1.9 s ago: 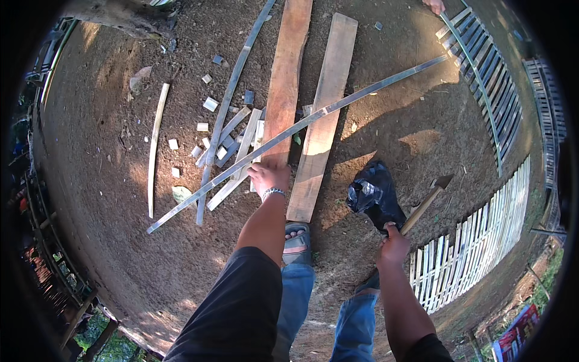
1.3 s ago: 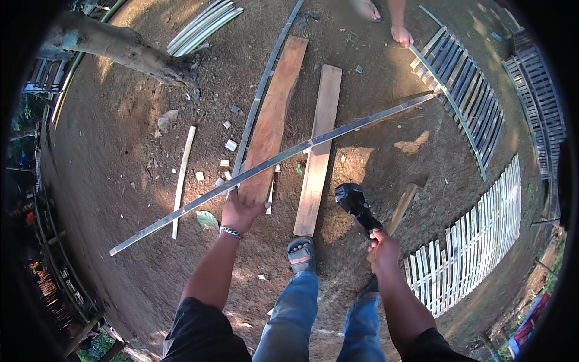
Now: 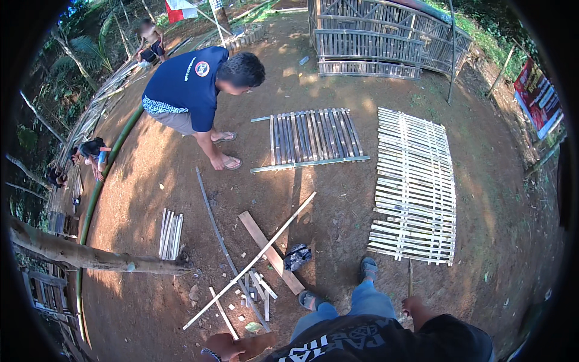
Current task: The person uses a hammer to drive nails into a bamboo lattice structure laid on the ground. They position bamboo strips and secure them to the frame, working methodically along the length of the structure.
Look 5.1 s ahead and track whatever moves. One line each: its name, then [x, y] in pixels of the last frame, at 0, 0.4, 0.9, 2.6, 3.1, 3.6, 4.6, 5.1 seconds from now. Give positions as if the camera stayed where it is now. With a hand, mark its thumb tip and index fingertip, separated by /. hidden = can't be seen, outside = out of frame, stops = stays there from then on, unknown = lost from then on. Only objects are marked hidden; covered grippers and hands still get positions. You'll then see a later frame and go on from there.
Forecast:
hatchet-style hammer with wooden handle: [411, 276] [382, 272] [408, 268] hidden hidden hidden [432, 320] [438, 331]
wide reddish wooden plank: [255, 345] [304, 312] hidden hidden hidden hidden [420, 324] [426, 337]
left hand: [236, 350]/[237, 344] [283, 339]/[272, 328] [406, 303]/[408, 291] unknown
right hand: [399, 305]/[398, 307] [383, 301]/[385, 302] [403, 278]/[389, 292] [434, 311]/[436, 302] [427, 329]/[428, 322] [428, 317]/[425, 317] [426, 333]/[422, 335] [431, 341]/[425, 347]

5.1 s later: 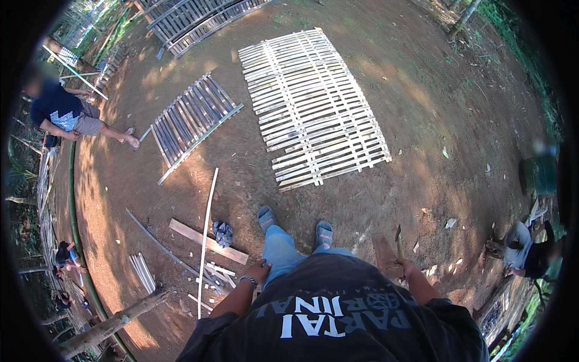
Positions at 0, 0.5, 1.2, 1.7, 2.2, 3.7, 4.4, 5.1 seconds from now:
hatchet-style hammer with wooden handle: [399, 244] [379, 230] [359, 261] [366, 271] [365, 245] [378, 214] [384, 220] [365, 260]
wide reddish wooden plank: [386, 256] [366, 245] [345, 271] [352, 283] [351, 254] [364, 225] [374, 218] [364, 227]
left hand: [273, 264]/[264, 259] [231, 251]/[234, 247] [228, 251]/[234, 246] [248, 238]/[250, 233] [249, 244]/[252, 243] [245, 247]/[253, 244] [288, 215]/[285, 213] [298, 204]/[294, 202]
right hand: [395, 259]/[392, 267] [382, 256]/[383, 262] [361, 286]/[361, 293] [367, 296]/[365, 303] [364, 273]/[362, 276] [376, 246]/[373, 248] [386, 254]/[386, 252] [355, 279]/[359, 279]

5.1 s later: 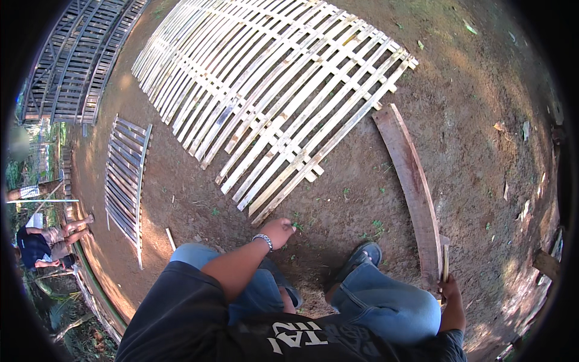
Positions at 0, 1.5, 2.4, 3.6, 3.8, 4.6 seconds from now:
hatchet-style hammer with wooden handle: [446, 261] [388, 215] stops
wide reddish wooden plank: [417, 192] [414, 168] [409, 198] [332, 184] [325, 184] [309, 176]
large pale bamboo lattice panel: [262, 81] [270, 93] [258, 89] [257, 86] [254, 86] [261, 91]
left hand: [294, 230]/[287, 226] [273, 192]/[269, 185] [268, 197]/[260, 187] stops
right hand: [435, 282]/[441, 276] [425, 233]/[439, 214] [423, 272]/[442, 254] [351, 221]/[361, 190] [345, 215]/[354, 187] [311, 193]/[330, 160]

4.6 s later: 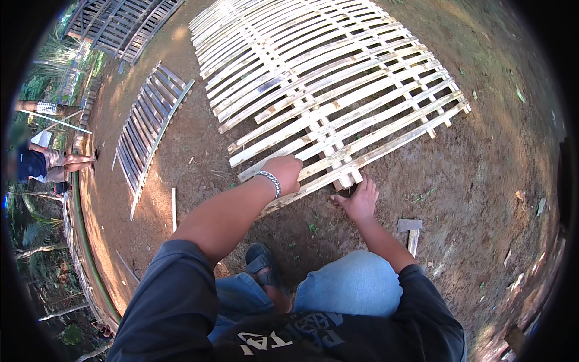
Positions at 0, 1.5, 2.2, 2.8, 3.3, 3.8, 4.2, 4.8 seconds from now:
hatchet-style hammer with wooden handle: [413, 239] [418, 248] [374, 180] [372, 190] [362, 183] [369, 180] [387, 192] [371, 169]
left hand: [296, 186]/[292, 172] [322, 160]/[291, 134] [323, 184]/[305, 139] unknown
right hand: [336, 198]/[366, 172] [412, 283]/[423, 273] [396, 221]/[399, 206] [389, 223]/[396, 211] [387, 218]/[395, 204] [390, 221]/[397, 205] [385, 220]/[394, 207] [385, 213]/[392, 199]

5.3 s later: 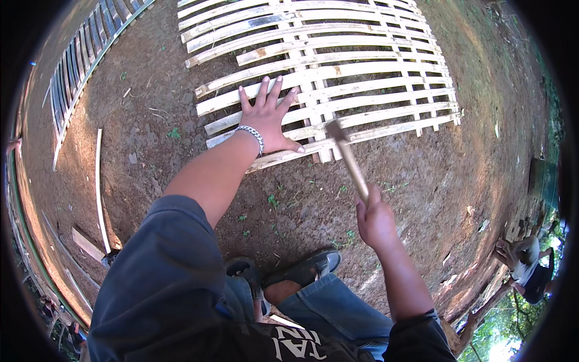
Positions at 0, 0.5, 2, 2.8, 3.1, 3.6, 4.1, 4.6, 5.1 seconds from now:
hatchet-style hammer with wooden handle: [348, 157] [360, 160] [366, 138] [348, 159] [347, 159] [371, 159] [351, 151] [368, 130] [337, 155]
right hand: [360, 201]/[367, 185] [356, 207]/[365, 191] [359, 184]/[369, 172] [349, 195]/[358, 186] [350, 192]/[358, 184] [354, 195]/[364, 184] [352, 195]/[363, 183] [348, 183]/[358, 169] [346, 196]/[353, 181]

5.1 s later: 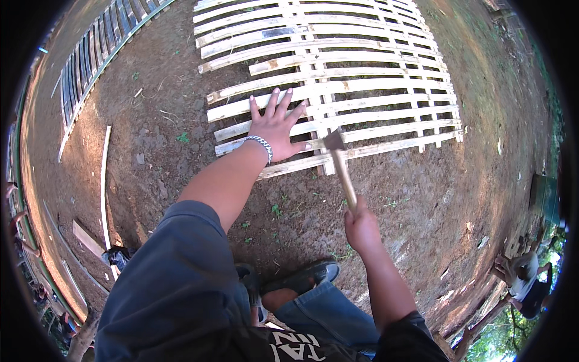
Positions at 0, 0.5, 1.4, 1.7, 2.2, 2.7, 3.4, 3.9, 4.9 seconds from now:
hatchet-style hammer with wooden handle: [341, 167] [342, 169] [384, 109] [392, 106] [349, 144] [344, 146] [335, 141] [359, 131] [355, 124]
right hand: [348, 207]/[356, 194] [346, 207]/[354, 196] [383, 161]/[394, 154] [378, 162]/[385, 159] [352, 188]/[361, 178] [356, 189]/[362, 177] [370, 182]/[367, 164] [360, 181]/[366, 169] [357, 164]/[366, 159]

